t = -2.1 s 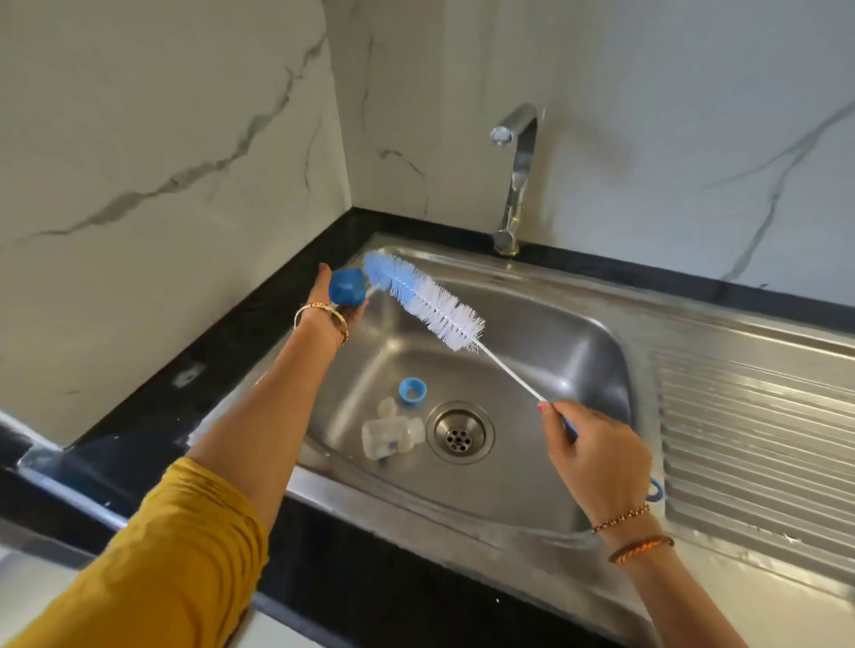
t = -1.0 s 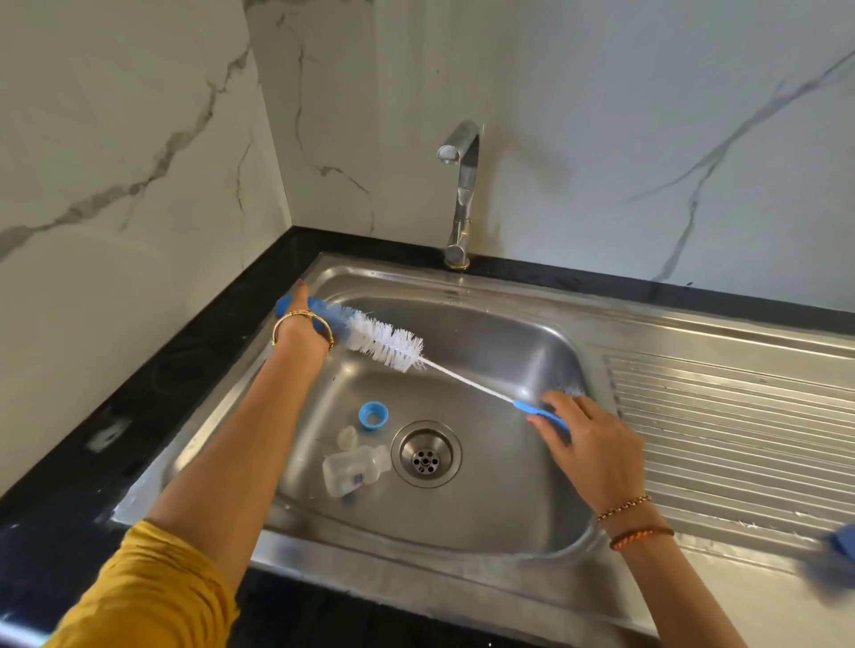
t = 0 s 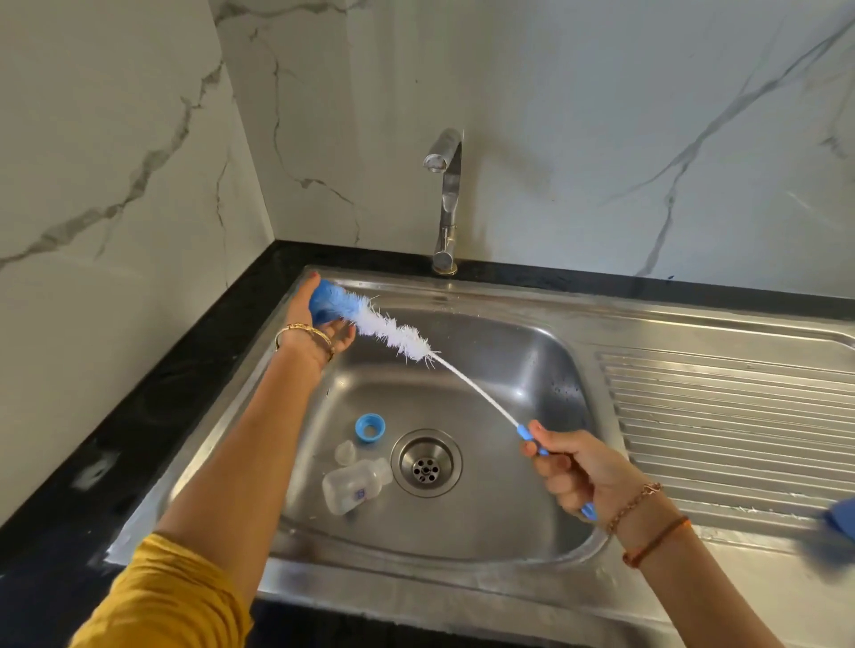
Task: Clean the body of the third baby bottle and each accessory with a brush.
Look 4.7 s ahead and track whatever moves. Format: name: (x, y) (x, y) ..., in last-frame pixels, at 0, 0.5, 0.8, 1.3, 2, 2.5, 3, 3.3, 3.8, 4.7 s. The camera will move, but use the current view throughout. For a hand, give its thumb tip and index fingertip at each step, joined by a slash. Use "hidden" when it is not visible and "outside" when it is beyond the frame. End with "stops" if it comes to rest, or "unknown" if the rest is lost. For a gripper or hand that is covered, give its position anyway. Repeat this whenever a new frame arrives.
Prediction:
blue and white bottle brush: (452, 370) (440, 387) (448, 379) (449, 378) (464, 371) (459, 388) (467, 387) (462, 406) (503, 405) (492, 379)
translucent blue bottle cap: (326, 301) (321, 294) (318, 295) (315, 298) (336, 305) (333, 303) (341, 314) (347, 300) (353, 317) (431, 418)
left hand: (326, 273)/(335, 296) (329, 269)/(335, 299) (328, 268)/(336, 299) (321, 274)/(335, 296) (331, 277)/(340, 302) (333, 281)/(338, 313) (338, 292)/(340, 317) (340, 285)/(352, 302) (346, 298)/(351, 315) (453, 432)/(444, 405)
right hand: (519, 423)/(525, 450) (514, 438)/(511, 463) (519, 438)/(530, 450) (522, 428)/(540, 441) (543, 415)/(546, 441) (532, 437)/(529, 449) (525, 428)/(534, 448) (506, 456)/(517, 477) (540, 451)/(528, 473) (524, 413)/(515, 418)

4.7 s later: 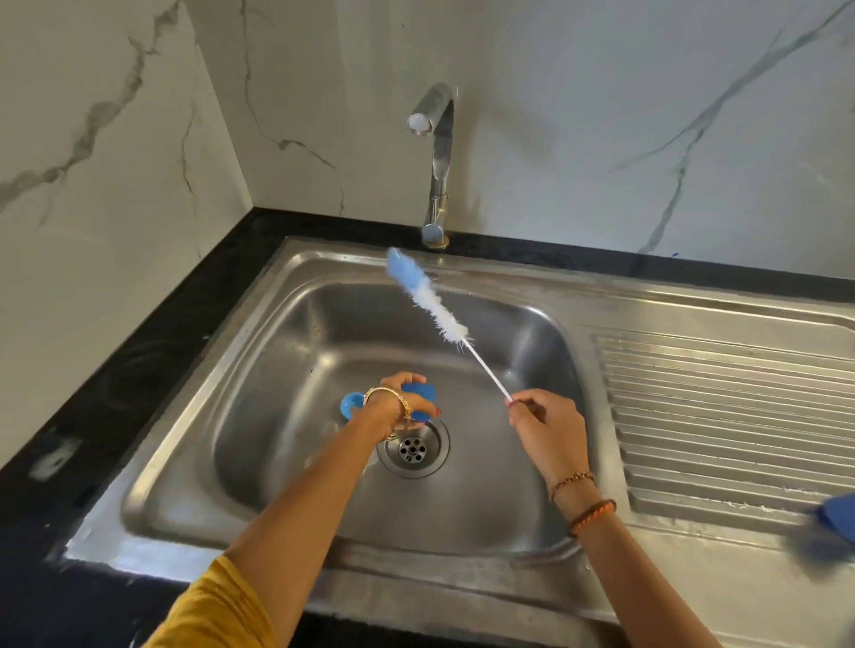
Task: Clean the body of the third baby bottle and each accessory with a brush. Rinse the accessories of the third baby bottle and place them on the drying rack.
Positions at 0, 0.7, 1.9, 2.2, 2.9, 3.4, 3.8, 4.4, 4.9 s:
blue and white bottle brush: (481, 362) (462, 375) (652, 404) (654, 398) (668, 417) stops
translucent blue bottle cap: (418, 399) (423, 453) (415, 454) stops
left hand: (439, 416)/(430, 388) (436, 481)/(433, 439) (473, 425)/(456, 399) (458, 427)/(442, 399) (361, 463)/(356, 426) (372, 479)/(361, 436) (391, 412)/(373, 388) (400, 347)/(395, 342) (404, 358)/(400, 355)
right hand: (512, 401)/(503, 406) (489, 409)/(477, 407) (654, 474)/(656, 459) (628, 444)/(645, 412) (403, 371)/(398, 365) (408, 385)/(406, 379) (423, 230)/(436, 247) (425, 218)/(440, 228) (428, 218)/(440, 224)

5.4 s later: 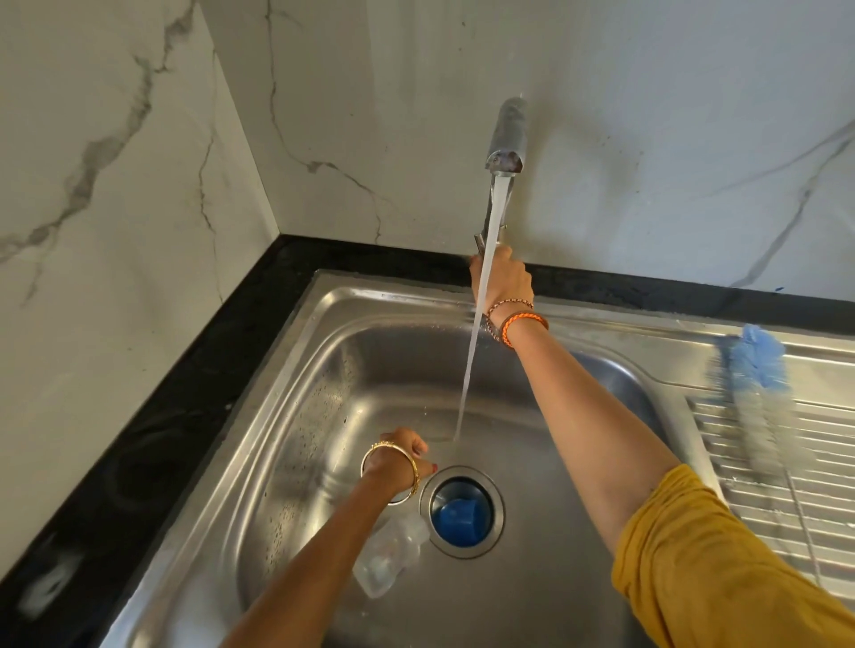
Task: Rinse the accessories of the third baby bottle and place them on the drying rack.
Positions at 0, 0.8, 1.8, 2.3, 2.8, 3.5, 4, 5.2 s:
small clear baby bottle: (389, 553) (389, 553) (395, 577) (474, 406) (460, 360) (455, 352) (460, 350) (451, 351)
left hand: (434, 464)/(421, 450) (425, 464)/(411, 448) (430, 541)/(402, 508) (480, 395)/(466, 365) (443, 355)/(466, 371) (473, 342)/(460, 328) (428, 352)/(455, 354) (437, 333)/(449, 349)
right hand: (476, 253)/(490, 257) (480, 255)/(496, 256) (516, 400)/(508, 392) (452, 417)/(467, 374) (447, 368)/(466, 331) (484, 317)/(467, 331) (447, 309)/(454, 295) (461, 307)/(465, 308)

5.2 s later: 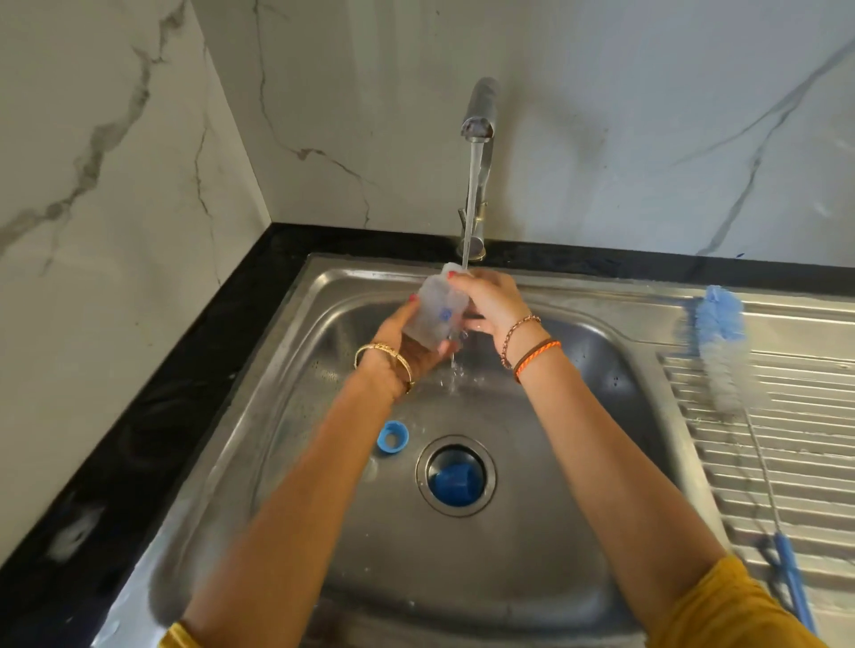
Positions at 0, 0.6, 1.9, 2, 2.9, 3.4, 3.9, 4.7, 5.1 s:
small clear baby bottle: (438, 309) (453, 314) (438, 301) (437, 308) (457, 309) (480, 301) (452, 286) (465, 341) (488, 336)
left hand: (425, 299)/(438, 316) (430, 308)/(468, 321) (442, 302)/(414, 285) (431, 311)/(418, 306) (454, 318)/(453, 319) (481, 320)/(497, 274) (472, 306)/(462, 249) (467, 344)/(448, 316) (445, 368)/(448, 360)
right hand: (447, 275)/(451, 277) (455, 302)/(465, 267) (463, 290)/(462, 290) (448, 284)/(453, 282) (466, 278)/(476, 270) (474, 283)/(458, 295) (456, 275)/(443, 289) (455, 309)/(462, 322) (484, 329)/(501, 316)

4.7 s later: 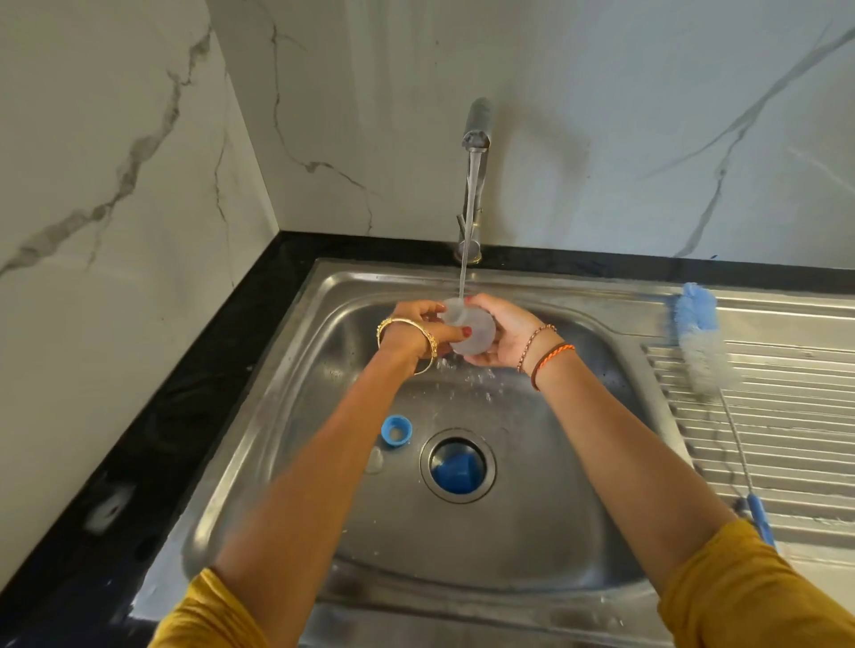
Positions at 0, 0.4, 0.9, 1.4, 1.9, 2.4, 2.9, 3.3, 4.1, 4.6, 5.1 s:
small clear baby bottle: (468, 327) (487, 325) (514, 374) (633, 385) outside outside outside outside outside hidden hidden
light blue screw ring: (395, 430) (395, 430) (395, 430) (395, 430) (395, 430) (395, 430) (395, 430) (395, 430) (395, 430) (395, 430) (408, 415)
left hand: (467, 335)/(449, 312) (447, 360)/(449, 353) (464, 413)/(466, 413) (545, 377)/(553, 366) (827, 404)/(836, 391) outside/(847, 429) outside outside (538, 359)/(539, 351) (383, 431)/(379, 410) (413, 433)/(405, 404)
right hand: (456, 304)/(462, 317) (482, 323)/(497, 312) (499, 389)/(520, 340) (641, 370)/(637, 369) outside outside outside outside (579, 354)/(572, 356) (437, 422)/(419, 409) (414, 418)/(412, 416)

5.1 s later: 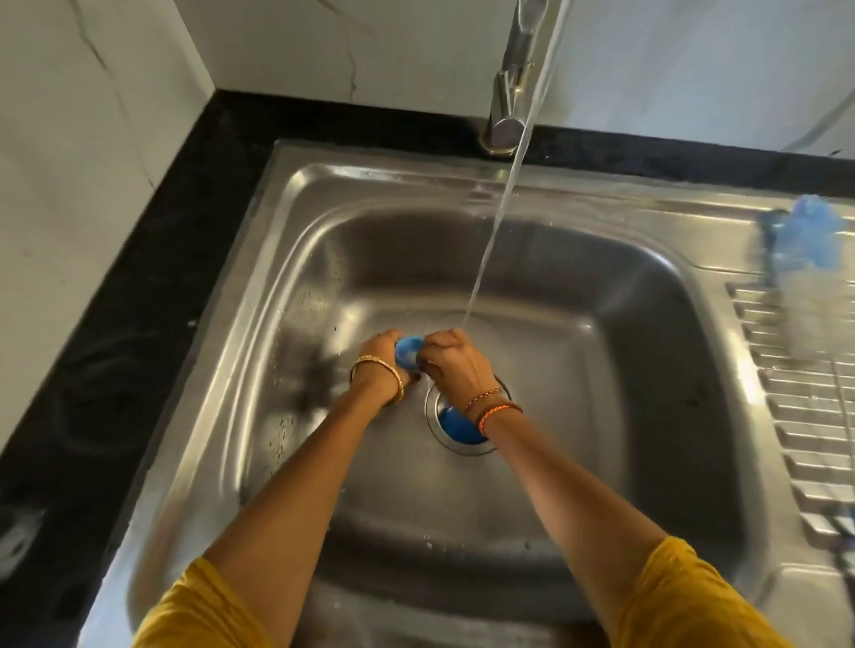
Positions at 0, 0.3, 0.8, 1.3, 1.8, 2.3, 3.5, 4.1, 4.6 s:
light blue screw ring: (410, 353) (463, 295) (485, 281) (481, 283) (489, 264) (482, 243) (495, 202) (517, 258) (586, 312)
left hand: (418, 374)/(406, 338) (470, 304)/(467, 289) (479, 255)/(488, 276) (476, 267)/(480, 262) (503, 283)/(486, 237) (476, 231)/(491, 252) (512, 242)/(489, 186) (495, 299)/(484, 292) (538, 347)/(531, 332)
right hand: (419, 360)/(415, 353) (467, 313)/(465, 306) (498, 284)/(482, 285) (487, 257)/(468, 272) (508, 242)/(477, 251) (472, 217)/(467, 230) (489, 231)/(474, 177) (501, 267)/(501, 224) (568, 322)/(576, 284)

